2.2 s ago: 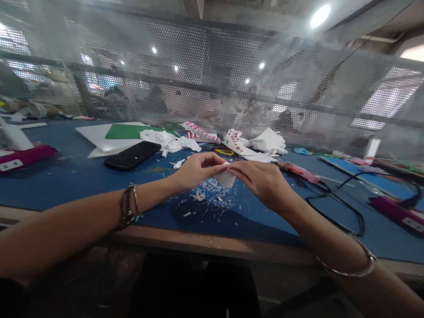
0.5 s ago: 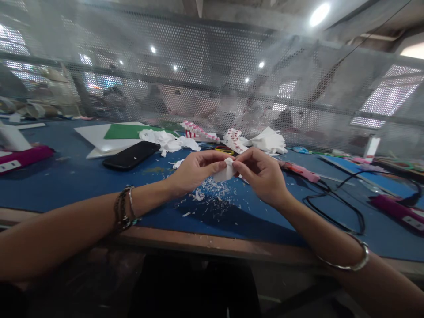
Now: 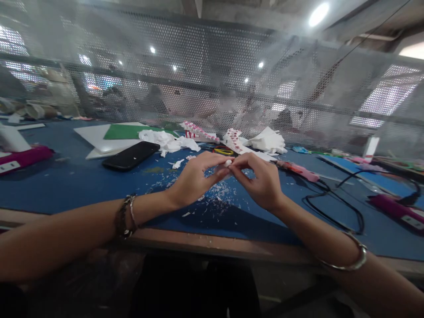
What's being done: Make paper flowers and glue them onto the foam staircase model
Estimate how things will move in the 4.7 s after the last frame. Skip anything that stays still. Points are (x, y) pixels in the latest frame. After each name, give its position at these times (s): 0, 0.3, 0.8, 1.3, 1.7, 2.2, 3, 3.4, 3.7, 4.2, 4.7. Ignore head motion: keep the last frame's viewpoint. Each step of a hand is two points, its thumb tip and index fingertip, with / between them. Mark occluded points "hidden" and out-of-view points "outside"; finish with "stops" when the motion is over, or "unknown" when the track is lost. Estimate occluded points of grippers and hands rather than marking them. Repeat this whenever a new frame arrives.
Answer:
white rolled paper flower: (227, 166) (226, 168) (224, 173) (221, 173) (220, 174) (223, 175) (225, 174) (225, 173) (225, 170) (226, 164) (226, 169)
left hand: (230, 171)/(237, 163) (228, 168)/(234, 165) (231, 168)/(227, 167) (226, 166)/(226, 165) (224, 169)/(225, 167) (224, 171)/(226, 169) (226, 170)/(230, 169) (228, 168)/(233, 168) (230, 166)/(236, 165) (223, 163)/(237, 164) (228, 166)/(231, 165)
right hand: (232, 166)/(232, 172) (231, 167)/(232, 170) (236, 166)/(234, 164) (231, 170)/(224, 165) (230, 174)/(224, 167) (230, 172)/(227, 171) (229, 168)/(234, 172) (230, 167)/(235, 171) (232, 165)/(234, 168) stops

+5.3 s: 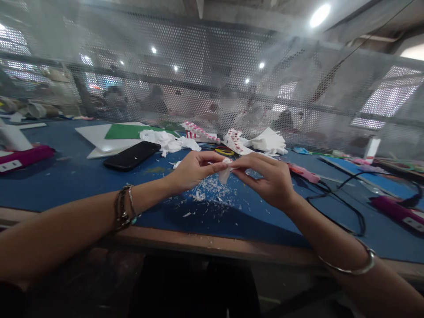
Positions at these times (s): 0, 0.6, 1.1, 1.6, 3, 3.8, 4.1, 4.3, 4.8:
left hand: (228, 167)/(231, 168) (228, 164)/(230, 164) (226, 162)/(225, 163) (225, 162)/(224, 162) (229, 164)/(237, 163) (229, 166)/(227, 169) stops
right hand: (235, 171)/(228, 170) (235, 165)/(230, 164) (230, 160)/(230, 168) (230, 161)/(229, 165) (231, 162)/(235, 169) (232, 169)/(224, 171) stops

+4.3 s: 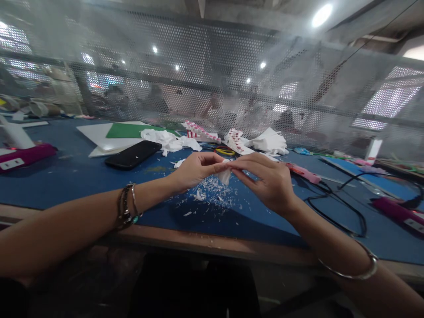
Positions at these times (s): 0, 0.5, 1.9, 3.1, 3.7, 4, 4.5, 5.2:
left hand: (229, 167)/(228, 169) (232, 169)/(229, 170) (231, 163)/(237, 167) (230, 173)/(224, 184) (227, 178)/(225, 189) (232, 172)/(230, 186) (225, 178)/(222, 192) (220, 179)/(218, 188)
right hand: (235, 171)/(222, 168) (236, 170)/(230, 170) (235, 165)/(234, 168) (232, 172)/(233, 177) (233, 179)/(232, 182) (234, 177)/(232, 179) (235, 182)/(231, 184) (282, 146)/(276, 153)

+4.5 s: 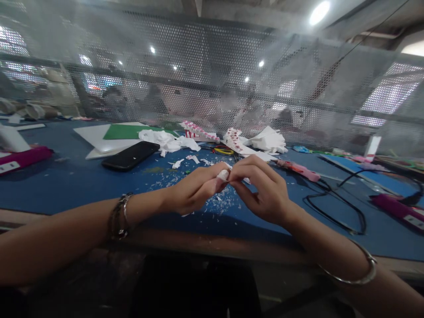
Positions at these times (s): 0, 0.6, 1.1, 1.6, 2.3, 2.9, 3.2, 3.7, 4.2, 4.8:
white rolled paper flower: (223, 176) (220, 181) (221, 176) (217, 171) (220, 166) (220, 166) (220, 166) (216, 163) (218, 174) (222, 179)
pink hot glue gun: (300, 170) hidden hidden (299, 134) (266, 140) (264, 140) (265, 140) (275, 137) (281, 171) (301, 173)
left hand: (223, 178)/(219, 193) (218, 179)/(216, 189) (218, 174)/(219, 178) (215, 168)/(216, 171) (217, 166)/(216, 164) (218, 166)/(216, 167) (218, 167)/(216, 167) (217, 166)/(217, 167) (220, 175)/(223, 176) (225, 183)/(226, 186)
right hand: (232, 182)/(228, 184) (279, 144)/(274, 151) unknown

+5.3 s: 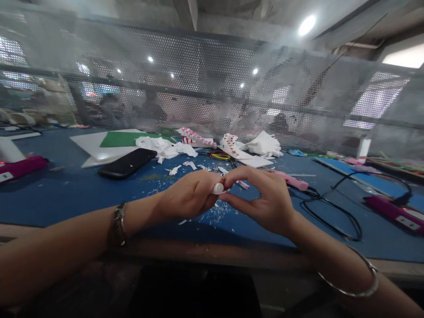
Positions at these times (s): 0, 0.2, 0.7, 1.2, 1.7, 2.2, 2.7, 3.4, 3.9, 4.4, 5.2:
white rolled paper flower: (218, 188) (219, 189) (219, 187) (221, 192) (221, 189) (220, 187) (221, 183) (223, 200) (221, 196) (223, 186) (223, 185)
left hand: (222, 193)/(225, 198) (224, 193)/(224, 198) (223, 190)/(228, 190) (226, 197)/(223, 203) (228, 192)/(219, 203) (225, 189)/(214, 200) (222, 185)/(216, 199) (226, 202)/(220, 212) (228, 208)/(221, 212) (232, 199)/(233, 195) (234, 188)/(228, 196)
right hand: (218, 197)/(225, 191) (219, 196)/(226, 191) (226, 190)/(227, 192) (225, 196)/(230, 195) (226, 190)/(229, 190) (229, 189)/(226, 191) (231, 190)/(230, 184) (229, 199)/(216, 193) (224, 200)/(216, 190) (229, 187)/(226, 181) (226, 182)/(222, 181)

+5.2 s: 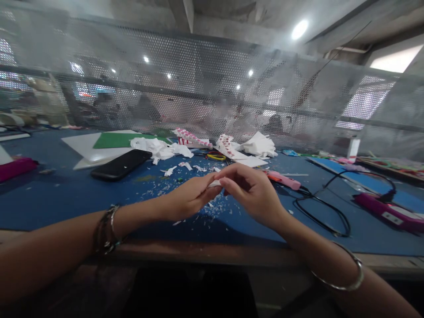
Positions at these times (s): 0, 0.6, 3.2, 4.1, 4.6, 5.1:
white rolled paper flower: (215, 185) (217, 188) (218, 194) (212, 169) (207, 165) (205, 164)
yellow-handled scissors: (216, 156) (216, 156) (216, 156) (206, 154) (214, 151) (233, 171)
left hand: (226, 188)/(221, 195) (227, 190)/(218, 202) (219, 197)/(217, 203) (215, 173)/(217, 180) (212, 169)/(214, 175) (210, 168)/(204, 176)
right hand: (218, 182)/(214, 181) (216, 191)/(217, 190) (282, 161)/(282, 159) (208, 159)/(209, 156) (215, 151)/(220, 148) (233, 186)/(240, 178)

